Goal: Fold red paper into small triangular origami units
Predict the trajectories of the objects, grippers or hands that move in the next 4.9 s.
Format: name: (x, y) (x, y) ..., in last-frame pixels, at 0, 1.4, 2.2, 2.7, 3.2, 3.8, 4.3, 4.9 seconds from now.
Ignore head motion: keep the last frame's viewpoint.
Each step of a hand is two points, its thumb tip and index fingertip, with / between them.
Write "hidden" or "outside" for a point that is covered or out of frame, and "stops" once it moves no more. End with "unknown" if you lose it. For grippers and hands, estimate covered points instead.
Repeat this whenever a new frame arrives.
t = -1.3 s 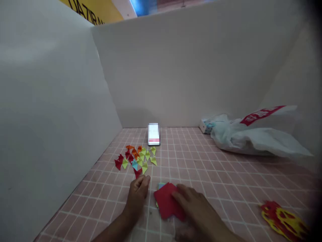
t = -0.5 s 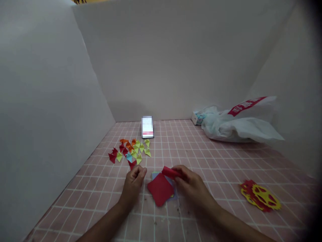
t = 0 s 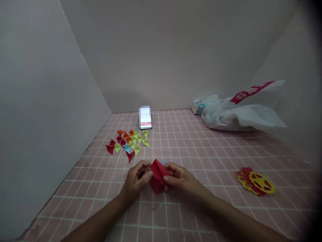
red origami paper sheet: (159, 171) (162, 175) (164, 175) (163, 173) (162, 167) (162, 175) stops
left hand: (152, 172)/(152, 169) (132, 157)/(131, 170) (158, 173)/(161, 170) (155, 169)/(162, 167) (154, 167)/(161, 165) (158, 170)/(153, 174) (157, 173)/(155, 171) (154, 170)/(154, 167)
right hand: (162, 179)/(158, 172) (172, 162)/(182, 172) (171, 164)/(175, 169) (170, 176)/(162, 172) (170, 168)/(166, 170) (167, 172)/(172, 175) (170, 175)/(167, 172) (172, 176)/(170, 178)

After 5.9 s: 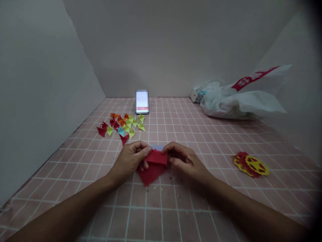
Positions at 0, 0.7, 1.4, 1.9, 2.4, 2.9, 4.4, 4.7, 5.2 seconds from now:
red origami paper sheet: (156, 158) (161, 157) (161, 164) (161, 160) (160, 158) (159, 155) (157, 165) (155, 160) (154, 166)
left hand: (154, 147)/(151, 154) (162, 156)/(158, 162) (161, 160)/(152, 167) (159, 155)/(152, 165) (158, 155)/(152, 164) (156, 152)/(150, 162) (159, 155)/(157, 161) (155, 150)/(152, 157) (159, 154)/(155, 162)
right hand: (169, 159)/(163, 156) (164, 152)/(166, 159) (161, 158)/(164, 163) (165, 150)/(165, 163) (164, 152)/(168, 165) (166, 150)/(168, 165) (163, 155)/(165, 163) (162, 158)/(160, 161) (161, 162)/(164, 167)

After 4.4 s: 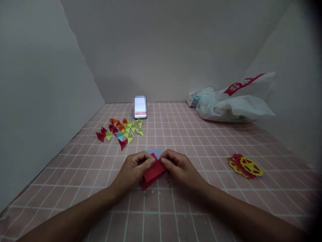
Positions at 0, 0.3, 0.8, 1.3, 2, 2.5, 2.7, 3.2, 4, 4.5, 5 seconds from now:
left hand: (156, 158)/(154, 165) (152, 154)/(150, 161) (156, 157)/(153, 166) (152, 153)/(150, 160) (159, 161)/(155, 168) (159, 162)/(154, 169) (159, 163)/(154, 170) (160, 166)/(153, 170) (158, 165)/(152, 170) (155, 156)/(151, 162) (155, 155)/(150, 162)
right hand: (160, 158)/(163, 166) (159, 161)/(157, 164) (158, 165)/(161, 170) (159, 162)/(158, 164) (156, 162)/(161, 169) (157, 162)/(161, 169) (157, 163)/(163, 171) (158, 163)/(163, 172) (158, 163)/(161, 170) (161, 157)/(164, 166) (159, 161)/(160, 165)

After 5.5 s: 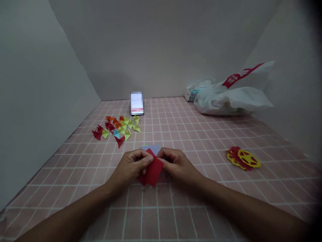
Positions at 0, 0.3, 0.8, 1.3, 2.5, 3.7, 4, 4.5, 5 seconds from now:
left hand: (155, 157)/(150, 165) (155, 159)/(150, 166) (154, 156)/(151, 165) (156, 159)/(152, 166) (150, 153)/(146, 158) (149, 150)/(147, 155) (150, 150)/(147, 154) (153, 157)/(150, 156) (152, 158)/(152, 156)
right hand: (154, 159)/(159, 166) (154, 160)/(160, 168) (154, 160)/(160, 167) (154, 160)/(161, 168) (159, 151)/(164, 162) (157, 155)/(159, 160) (157, 157)/(159, 160) stops

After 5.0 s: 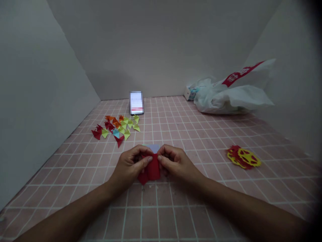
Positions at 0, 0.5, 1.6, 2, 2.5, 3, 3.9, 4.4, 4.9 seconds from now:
left hand: (152, 158)/(152, 155) (153, 159)/(151, 162) (152, 158)/(151, 162) (149, 152)/(151, 155) (154, 158)/(153, 159) (153, 156)/(149, 160) (157, 159)/(151, 169) (155, 157)/(153, 163) (155, 157)/(149, 164)
right hand: (157, 158)/(158, 161) (156, 161)/(157, 166) (154, 163)/(156, 168) (155, 157)/(159, 162) (154, 158)/(158, 164) (155, 154)/(159, 166) (157, 152)/(162, 158) (157, 152)/(163, 159) (155, 160)/(160, 163)

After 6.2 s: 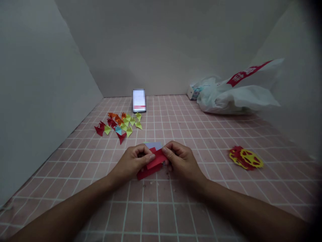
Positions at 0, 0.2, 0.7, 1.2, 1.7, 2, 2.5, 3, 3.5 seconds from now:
left hand: (156, 155)/(149, 161) (154, 151)/(148, 158) (155, 155)/(154, 163) (155, 156)/(152, 165) (153, 150)/(150, 157) (154, 151)/(150, 154) (155, 153)/(150, 151) (152, 152)/(149, 149) (155, 151)/(151, 156)
right hand: (162, 148)/(165, 157) (163, 145)/(166, 153) (157, 153)/(160, 162) (157, 153)/(162, 163) (158, 150)/(159, 151) (158, 152)/(159, 149) (159, 154)/(160, 151) (159, 151)/(158, 148) (158, 147)/(163, 156)

